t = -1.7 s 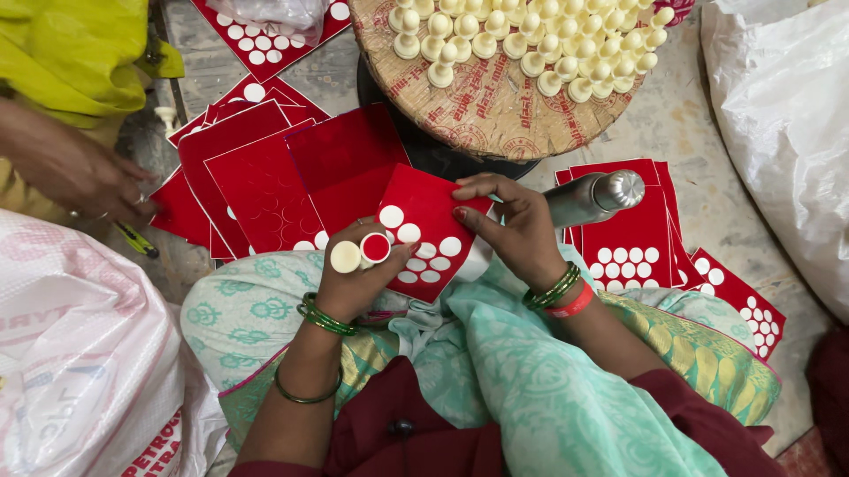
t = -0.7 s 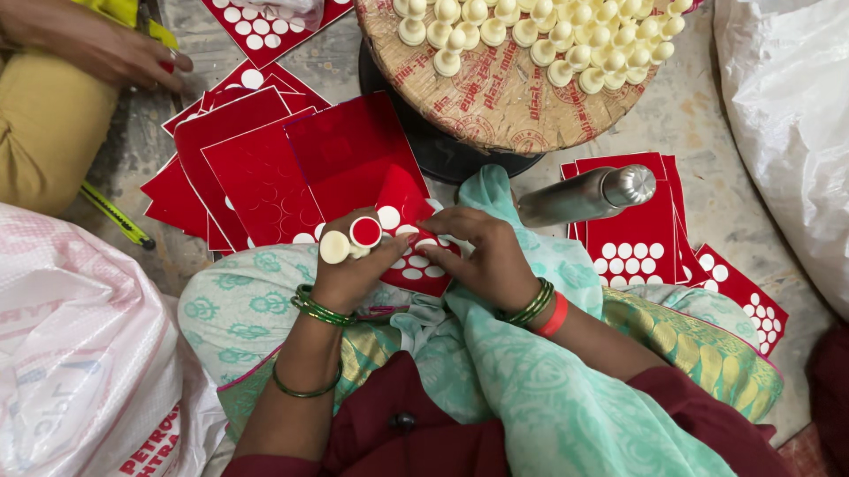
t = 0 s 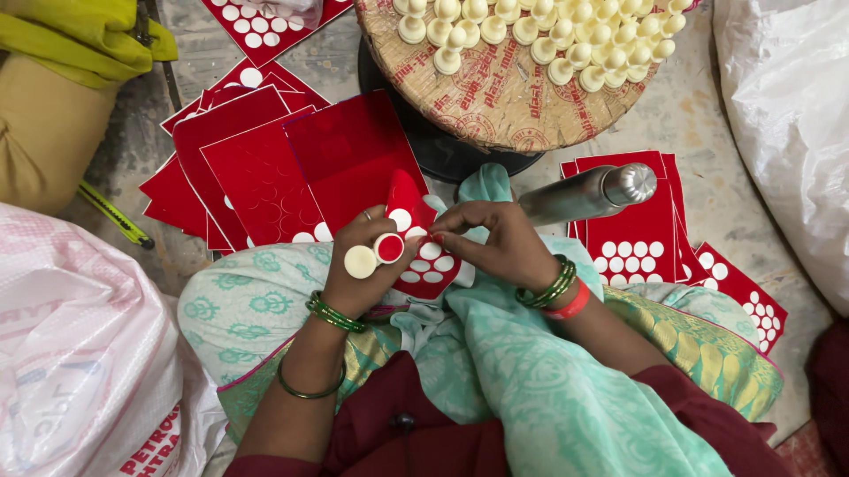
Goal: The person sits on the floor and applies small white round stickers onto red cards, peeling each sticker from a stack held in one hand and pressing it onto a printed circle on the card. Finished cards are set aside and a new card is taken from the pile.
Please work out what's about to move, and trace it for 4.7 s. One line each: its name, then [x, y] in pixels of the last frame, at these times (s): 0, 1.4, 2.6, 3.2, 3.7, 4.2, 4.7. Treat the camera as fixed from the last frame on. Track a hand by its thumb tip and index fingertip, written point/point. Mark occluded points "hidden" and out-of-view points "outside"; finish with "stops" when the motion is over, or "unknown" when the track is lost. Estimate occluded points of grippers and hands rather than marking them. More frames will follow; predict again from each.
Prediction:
red sticker sheet with white circles: [421, 245] [406, 210] [428, 235] [424, 246] [437, 268] [444, 294] [488, 314]
pair of cream chess pawns: [374, 254] [398, 236] [391, 259] [304, 233] hidden hidden hidden
round red felt sticker: hidden [389, 240] [382, 270] [287, 245] hidden hidden hidden
left hand: [420, 243]/[405, 240] [416, 236]/[404, 221] [423, 234]/[407, 244] [364, 210]/[361, 209] outside [318, 113]/[285, 77] [491, 58]/[496, 14]
right hand: [443, 242]/[437, 231] [416, 259]/[402, 251] [455, 191]/[452, 170] [445, 210]/[441, 188] [452, 234]/[447, 214] [457, 270]/[450, 246] [498, 292]/[491, 269]

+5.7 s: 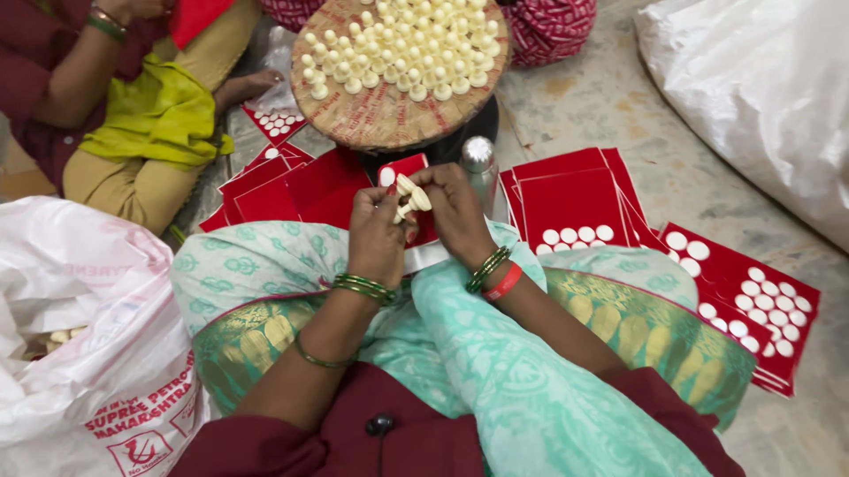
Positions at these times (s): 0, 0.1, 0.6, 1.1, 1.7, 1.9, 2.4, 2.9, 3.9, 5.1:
red sticker sheet with white circles: [407, 192] [421, 198] [395, 227] [400, 275] [407, 236] [392, 219] [376, 207] [368, 212] [352, 239] [361, 231]
pair of cream chess pawns: [410, 199] [420, 207] [428, 259] [459, 345] [404, 297] [328, 248] [307, 189] [313, 204] [312, 215] [324, 223]
left hand: [393, 188]/[392, 189] [405, 197]/[404, 199] [424, 249]/[430, 250] [470, 341]/[479, 325] [425, 313]/[435, 308] [365, 258]/[357, 255] [349, 197]/[325, 190] [349, 204]/[322, 206] [342, 203]/[315, 216] [355, 214]/[327, 218]
right hand: [430, 183]/[414, 180] [447, 188]/[425, 187] [425, 220]/[410, 234] [439, 292]/[421, 282] [437, 258]/[421, 241] [429, 224]/[415, 209] [402, 183]/[387, 182] [384, 187]/[375, 175] [356, 224]/[354, 205] [392, 185]/[391, 176]

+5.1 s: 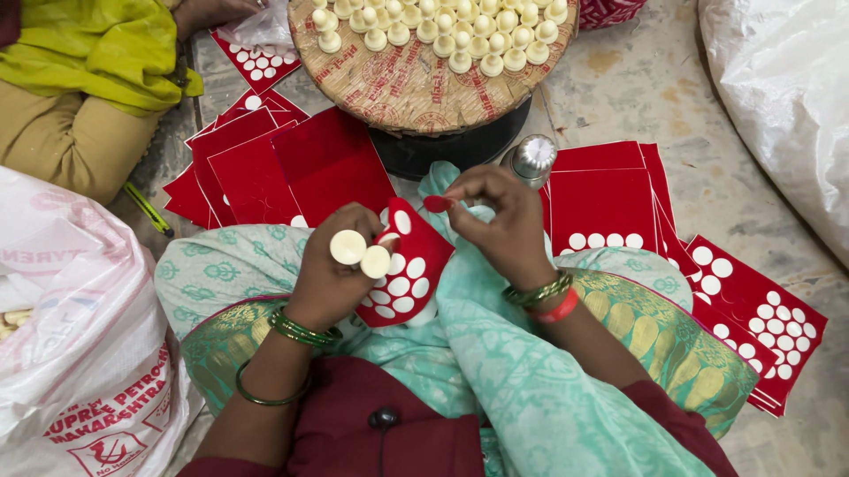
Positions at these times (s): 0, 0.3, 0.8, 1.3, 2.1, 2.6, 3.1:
red sticker sheet with white circles: [406, 268] [396, 273] [398, 273] [397, 272] [395, 274] [398, 283] [400, 261]
pair of cream chess pawns: [361, 254] [368, 251] [374, 252] [372, 251] [370, 253] [380, 259] [345, 250]
round red felt sticker: [436, 203] [390, 260] [390, 260] [392, 257] [386, 259] [387, 275] [359, 261]
left hand: [399, 245]/[364, 249] [402, 240]/[370, 245] [406, 242]/[377, 246] [405, 240]/[374, 246] [402, 243]/[374, 246] [409, 255]/[388, 243] [388, 237]/[356, 247]
right hand: [446, 211]/[445, 199] [400, 272]/[408, 274] [392, 280]/[399, 275] [401, 269]/[406, 267] [394, 276]/[392, 270] [394, 267]/[388, 255] [429, 219]/[427, 193]

